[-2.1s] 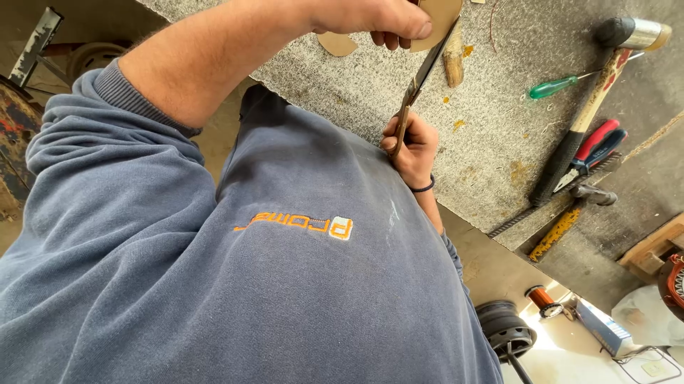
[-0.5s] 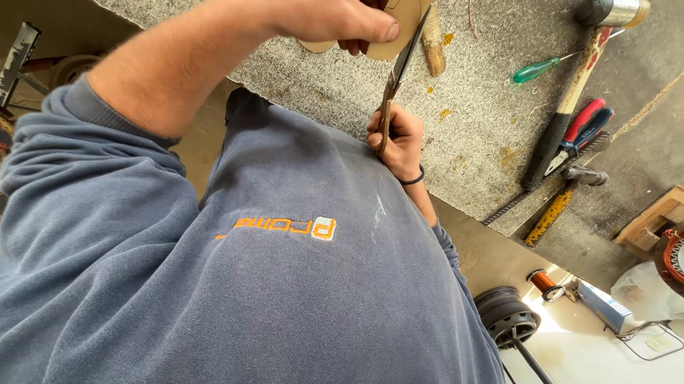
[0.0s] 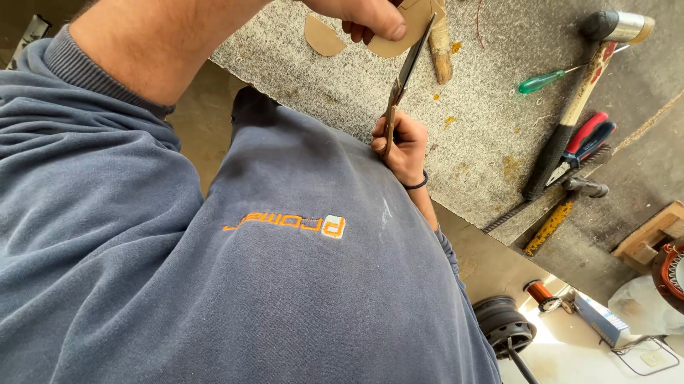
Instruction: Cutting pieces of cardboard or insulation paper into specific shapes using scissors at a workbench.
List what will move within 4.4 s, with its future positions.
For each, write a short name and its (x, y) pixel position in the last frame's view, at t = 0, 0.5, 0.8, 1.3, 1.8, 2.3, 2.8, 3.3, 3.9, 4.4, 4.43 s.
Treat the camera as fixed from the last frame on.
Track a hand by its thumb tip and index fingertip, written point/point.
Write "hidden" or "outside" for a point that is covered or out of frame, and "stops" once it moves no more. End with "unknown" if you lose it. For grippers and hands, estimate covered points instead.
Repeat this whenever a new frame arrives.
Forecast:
large metal scissors: (398, 92) (406, 86) (407, 87) (407, 89) (402, 90) (405, 89) (429, 84) (441, 84) (399, 87) stops
brown cardboard piece: (418, 24) (422, 12) (412, 39) (409, 40) (400, 36) (413, 31) (384, 95) (419, 55) (422, 46) stops
right hand: (373, 142)/(378, 133) (377, 137)/(382, 130) (382, 139)/(382, 127) (381, 139)/(383, 127) (376, 140)/(383, 132) (374, 130)/(383, 130) (391, 110)/(397, 109) (412, 110)/(409, 105) (372, 132)/(371, 116) stops

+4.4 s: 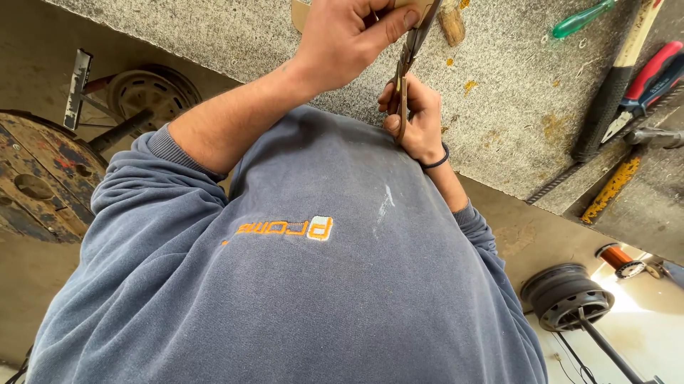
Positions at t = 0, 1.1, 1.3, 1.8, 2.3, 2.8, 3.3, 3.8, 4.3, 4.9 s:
large metal scissors: (407, 59) (407, 56) (409, 56) (408, 57) (409, 58) (410, 60) (409, 66) (410, 69) (413, 71) (424, 51)
brown cardboard piece: (413, 7) (415, 3) (416, 6) (411, 8) (410, 7) (402, 8) (400, 12) (402, 17) (405, 26) (388, 94)
left hand: (414, 15)/(410, 20) (414, 15)/(406, 25) (414, 22)/(391, 34) (412, 21)/(400, 37) (412, 20)/(411, 45) (411, 27)/(408, 67) (408, 25)/(398, 70) (417, 34)/(410, 82) (423, 39)/(434, 88) (377, 125)/(355, 129)
right hand: (386, 119)/(384, 99) (387, 119)/(385, 102) (394, 120)/(385, 99) (395, 120)/(386, 99) (396, 119)/(387, 97) (394, 117)/(386, 96) (399, 122)/(387, 97) (397, 121)/(387, 100) (390, 117)/(387, 95) (398, 101)/(402, 87)

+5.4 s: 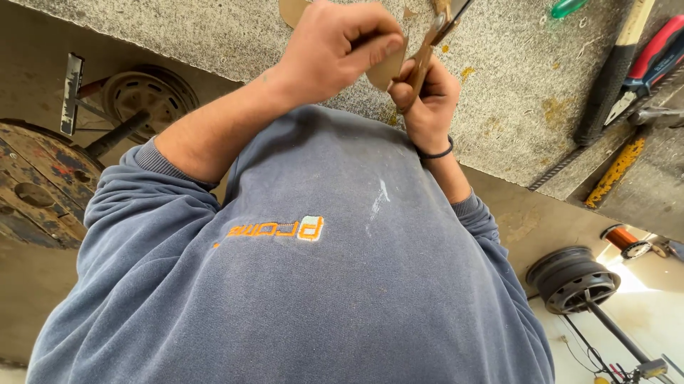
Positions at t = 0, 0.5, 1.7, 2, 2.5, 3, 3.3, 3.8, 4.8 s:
large metal scissors: (435, 32) (396, 58) (393, 55) (391, 56) (390, 55) (389, 56) (389, 53) (390, 56) (419, 51)
brown cardboard piece: (387, 64) (384, 14) (381, 14) (379, 16) (377, 16) (376, 14) (376, 13) (375, 16) (330, 30)
left hand: (396, 44)/(396, 39) (388, 5)/(378, 5) (387, 7)/(374, 5) (386, 8)/(373, 4) (384, 7)/(375, 1) (383, 4)/(375, 1) (383, 2)/outside (381, 6)/outside (328, 48)/(336, 9)
right hand: (397, 84)/(401, 74) (382, 125)/(381, 104) (380, 123)/(381, 107) (377, 123)/(381, 107) (376, 121)/(383, 108) (376, 120)/(383, 108) (374, 118)/(383, 107) (371, 113)/(383, 107) (407, 92)/(396, 91)

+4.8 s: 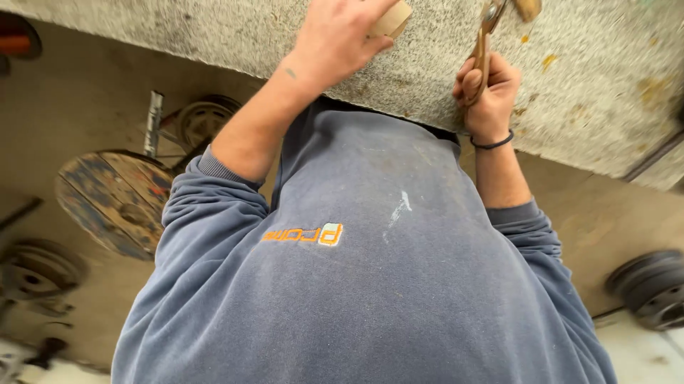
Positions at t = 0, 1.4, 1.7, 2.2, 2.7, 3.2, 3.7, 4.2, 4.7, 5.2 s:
large metal scissors: (487, 28) (482, 20) (462, 35) (426, 36) (417, 43) (420, 45) (420, 42) (421, 43) outside (441, 15)
brown cardboard piece: hidden (388, 34) (404, 64) (397, 8) (399, 9) (402, 8) (400, 4) (399, 2) (409, 61) outside
left hand: (389, 39)/outside (376, 41)/outside (397, 81)/(428, 35) outside/(399, 3) (406, 7)/(401, 29) (406, 5)/(402, 26) (406, 3)/(397, 24) (402, 4)/(395, 22) (392, 80)/(386, 68) (399, 6)/(404, 1)
right hand: (475, 73)/(463, 75) (434, 75)/(436, 58) (423, 77)/(431, 72) (414, 90)/(417, 80) (412, 110)/(405, 86) (410, 108)/(408, 88) (405, 106)/(410, 88) (401, 99)/(412, 89) (425, 57)/(434, 55) (432, 71)/(427, 49)

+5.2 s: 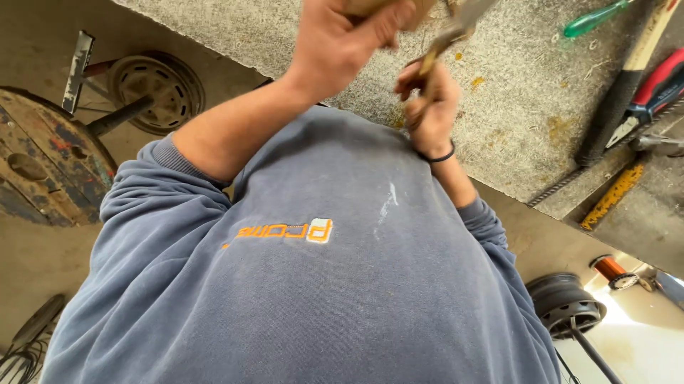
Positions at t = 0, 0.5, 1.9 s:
large metal scissors: (440, 45) (411, 52) (409, 55)
left hand: (413, 27)/(417, 23) (414, 0)/(416, 13) outside/(408, 10)
right hand: (426, 96)/(418, 72) (386, 119)/(387, 94) (383, 116)/(390, 102)

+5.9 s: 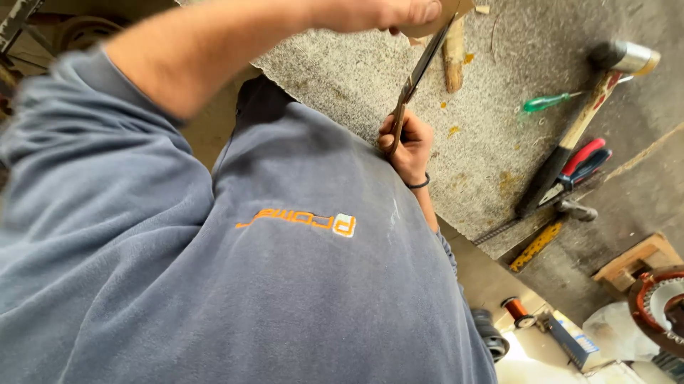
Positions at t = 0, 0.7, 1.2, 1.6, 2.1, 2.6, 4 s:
brown cardboard piece: (436, 15) (430, 44) (432, 46) (429, 45) (425, 45) (419, 40) (408, 30)
left hand: (431, 33)/(419, 40) (434, 42)/(420, 56) (433, 45)/(423, 52) (431, 45)/(423, 53) (427, 45)/(414, 49) (423, 43)/(414, 47) (410, 33)/(407, 29)

